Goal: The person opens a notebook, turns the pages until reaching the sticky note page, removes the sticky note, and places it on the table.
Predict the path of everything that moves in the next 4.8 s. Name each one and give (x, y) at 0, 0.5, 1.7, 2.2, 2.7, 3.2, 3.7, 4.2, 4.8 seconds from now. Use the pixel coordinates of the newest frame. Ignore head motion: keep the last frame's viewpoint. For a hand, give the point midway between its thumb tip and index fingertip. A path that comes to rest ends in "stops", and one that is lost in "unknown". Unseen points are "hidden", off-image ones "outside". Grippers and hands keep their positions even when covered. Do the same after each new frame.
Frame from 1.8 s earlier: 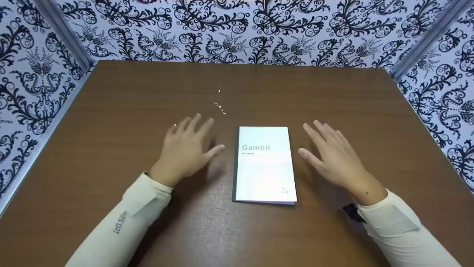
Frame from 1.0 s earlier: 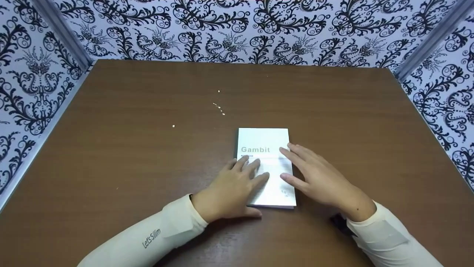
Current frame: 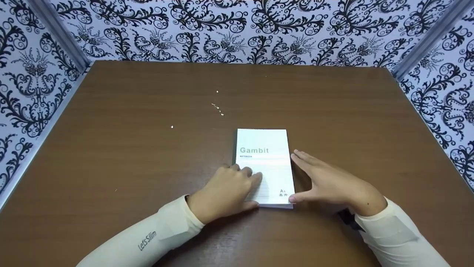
white Gambit notebook: (263, 167) (260, 158) (255, 143) (254, 142) (255, 143) (253, 143) (250, 143) (245, 139) (235, 139)
left hand: (258, 195) (255, 187) (249, 168) (252, 158) (247, 145) (240, 137) (222, 123) (211, 125) (219, 143)
right hand: (291, 178) (288, 171) (273, 166) (275, 167) (276, 165) (276, 166) (276, 166) (279, 163) (279, 162)

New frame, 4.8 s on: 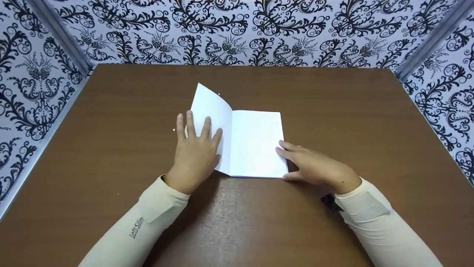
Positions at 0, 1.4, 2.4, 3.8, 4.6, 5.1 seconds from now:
left hand: (221, 146) (249, 162) (248, 162) (238, 152) (229, 129) (208, 141)

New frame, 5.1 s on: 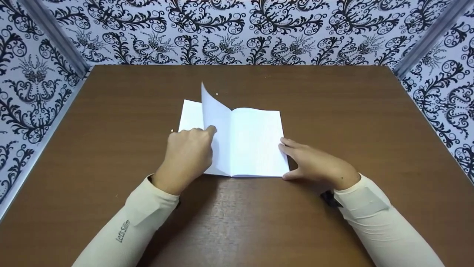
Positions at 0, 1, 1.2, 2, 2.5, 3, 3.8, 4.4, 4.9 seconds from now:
left hand: (206, 141) (195, 154) (194, 155) (194, 166) (187, 161) (215, 158) (247, 163) (246, 163) (242, 165)

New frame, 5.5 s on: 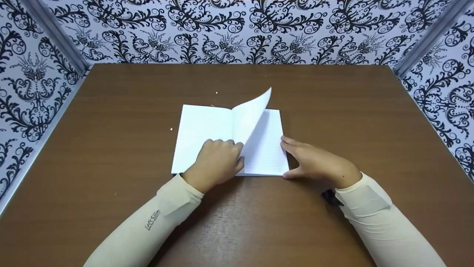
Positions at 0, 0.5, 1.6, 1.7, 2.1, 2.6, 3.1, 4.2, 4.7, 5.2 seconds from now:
left hand: (239, 158) (230, 155) (197, 145) (195, 146) (184, 149) (181, 152) (182, 157) (180, 163) (184, 156) (198, 148)

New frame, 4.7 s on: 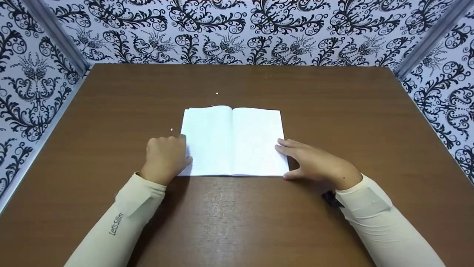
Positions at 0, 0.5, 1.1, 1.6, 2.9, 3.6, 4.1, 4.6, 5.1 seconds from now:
left hand: (184, 156) (199, 149) (222, 147) (244, 158) (245, 165) (242, 162) (244, 161) (238, 154) (224, 147)

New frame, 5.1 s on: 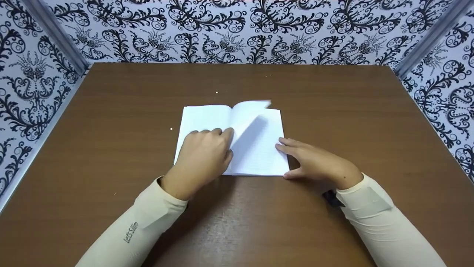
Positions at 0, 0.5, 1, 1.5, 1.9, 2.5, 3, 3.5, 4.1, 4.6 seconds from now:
left hand: (224, 147) (213, 133) (198, 136) (190, 148) (187, 154) (188, 157) (186, 157) (187, 163) (223, 154) (242, 157)

